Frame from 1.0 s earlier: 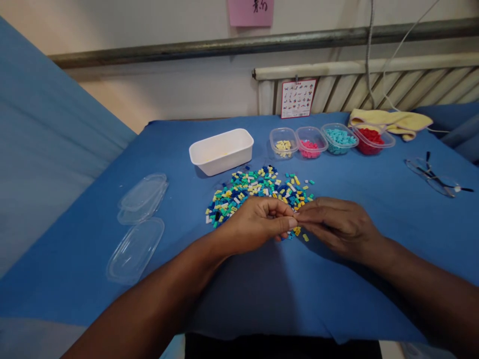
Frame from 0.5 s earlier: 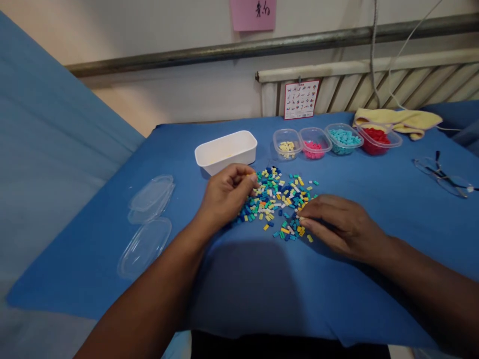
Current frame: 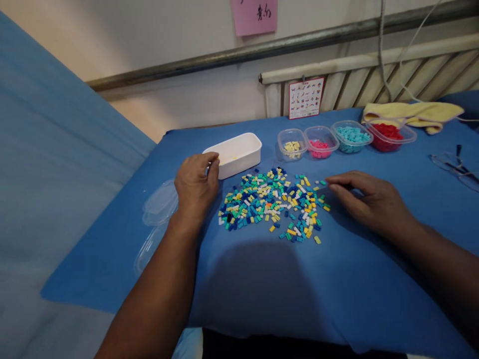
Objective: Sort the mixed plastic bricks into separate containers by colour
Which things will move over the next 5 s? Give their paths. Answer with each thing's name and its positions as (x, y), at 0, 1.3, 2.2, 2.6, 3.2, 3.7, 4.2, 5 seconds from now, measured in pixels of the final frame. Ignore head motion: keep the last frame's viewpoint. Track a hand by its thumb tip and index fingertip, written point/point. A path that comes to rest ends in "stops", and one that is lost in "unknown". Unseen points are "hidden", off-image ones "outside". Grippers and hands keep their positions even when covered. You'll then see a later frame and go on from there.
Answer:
yellow brick: hidden hidden hidden hidden hidden (292, 233) (290, 203) (299, 211)
yellow brick: hidden hidden hidden hidden hidden (317, 214) (315, 207) (304, 214)
left hand: (218, 162)/(220, 158) (295, 208)/(301, 208) (287, 209)/(296, 211) (291, 229)/(294, 240) (286, 234)/(283, 249) (290, 233)/(290, 240) (296, 210)/(289, 207) (308, 217)/(309, 212)
right hand: (332, 190)/(324, 185) (316, 208)/(310, 207) (343, 203)/(335, 202) (330, 210)/(324, 213) (331, 216)/(327, 220) (322, 218)/(321, 221) (316, 214)/(312, 209) (311, 218)/(302, 215)

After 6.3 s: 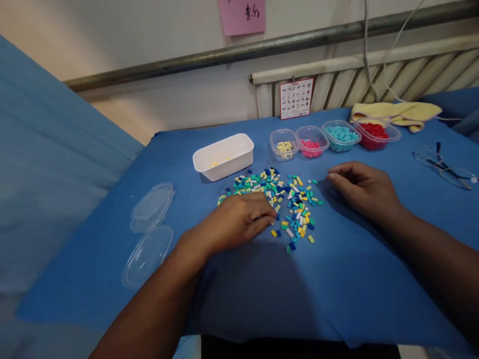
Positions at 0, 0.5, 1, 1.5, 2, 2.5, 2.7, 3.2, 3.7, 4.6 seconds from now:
left hand: (272, 217)/(275, 223) (277, 225)/(277, 228) (285, 221)/(282, 228) (283, 232)/(278, 239) (242, 179)/(251, 173) (220, 162)/(223, 157) (268, 186)/(268, 187) (279, 200)/(276, 203) (298, 214)/(301, 212) (300, 209)/(289, 213)
right hand: (329, 177)/(328, 176) (325, 180)/(325, 179) (324, 181)/(322, 180) (322, 182)/(321, 181) (322, 182)/(320, 182) (321, 183)/(319, 183) stops

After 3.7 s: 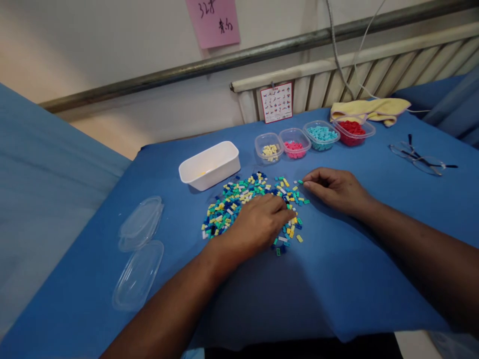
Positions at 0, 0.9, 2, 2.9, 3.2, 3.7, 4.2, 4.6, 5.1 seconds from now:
yellow brick: hidden hidden (230, 171) (201, 167) hidden hidden hidden hidden hidden
left hand: (286, 217)/(290, 215) (288, 212)/(279, 217) (233, 174)/(233, 176) (200, 167)/(202, 165) (248, 189)/(252, 185) (290, 227)/(298, 215) (274, 216)/(280, 217) (266, 218)/(270, 217) (278, 227)/(274, 223)

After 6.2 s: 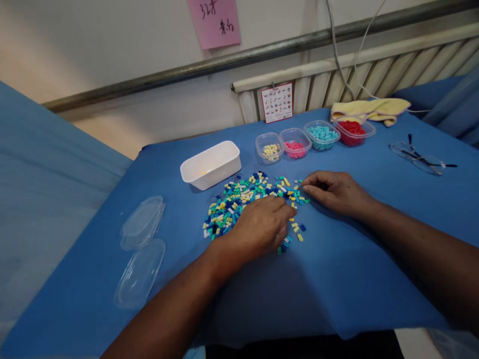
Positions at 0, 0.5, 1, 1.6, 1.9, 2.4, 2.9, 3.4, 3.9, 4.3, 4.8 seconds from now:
yellow brick: (292, 219) (290, 219) (196, 164) hidden hidden hidden hidden hidden hidden hidden hidden
small bunch of yellow bricks: hidden hidden hidden hidden hidden hidden hidden (230, 213) (238, 209) (246, 205) (251, 196)
left hand: (286, 224)/(289, 222) (286, 220)/(281, 222) (195, 166)/(196, 165) (223, 185)/(226, 186) (224, 208)/(229, 208) (229, 203)/(232, 206) (225, 199)/(230, 200) (226, 216)/(234, 213) (227, 216)/(232, 218) (247, 205)/(246, 205) (249, 190)/(255, 190)

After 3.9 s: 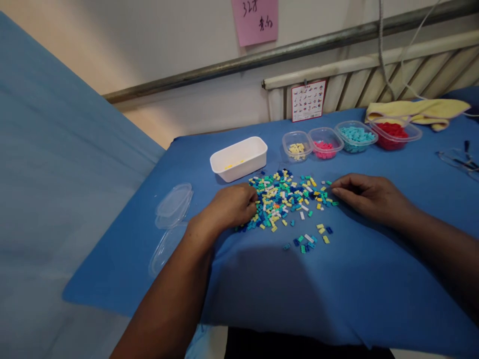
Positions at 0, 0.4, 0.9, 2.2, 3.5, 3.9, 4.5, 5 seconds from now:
small bunch of yellow bricks: (262, 200) (271, 197) (275, 188) (231, 163) hidden hidden hidden hidden
yellow brick: hidden hidden hidden (315, 191) (316, 200) (318, 202) hidden hidden
left hand: (250, 206)/(254, 208) (272, 196)/(271, 197) (274, 183)/(280, 184) (291, 198)/(293, 197) (320, 201)/(313, 208) (312, 198)/(310, 204) (299, 202)/(302, 203) (304, 204)/(306, 203)
right hand: (333, 191)/(331, 191) (333, 190)/(330, 191) (332, 191)/(329, 192) (321, 200)/(315, 200) (319, 207)/(315, 205) (322, 210)/(316, 208) (330, 202)/(322, 199) (338, 183)/(330, 181)

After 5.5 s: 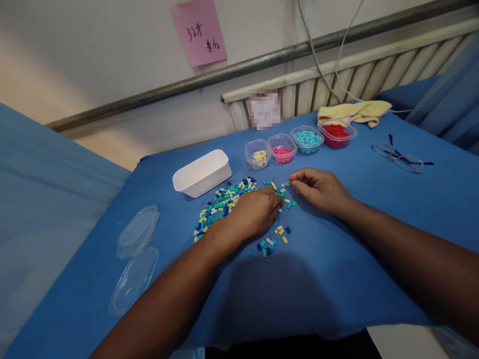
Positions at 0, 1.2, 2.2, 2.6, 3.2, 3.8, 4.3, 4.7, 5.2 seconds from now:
left hand: (276, 208)/(280, 211) (207, 171)/(209, 164) (263, 204)/(263, 207) (261, 205)/(263, 206) (273, 193)/(275, 197) (272, 185)/(275, 186) (274, 183)/(276, 184) (273, 184)/(275, 184) (223, 159)/(226, 158)

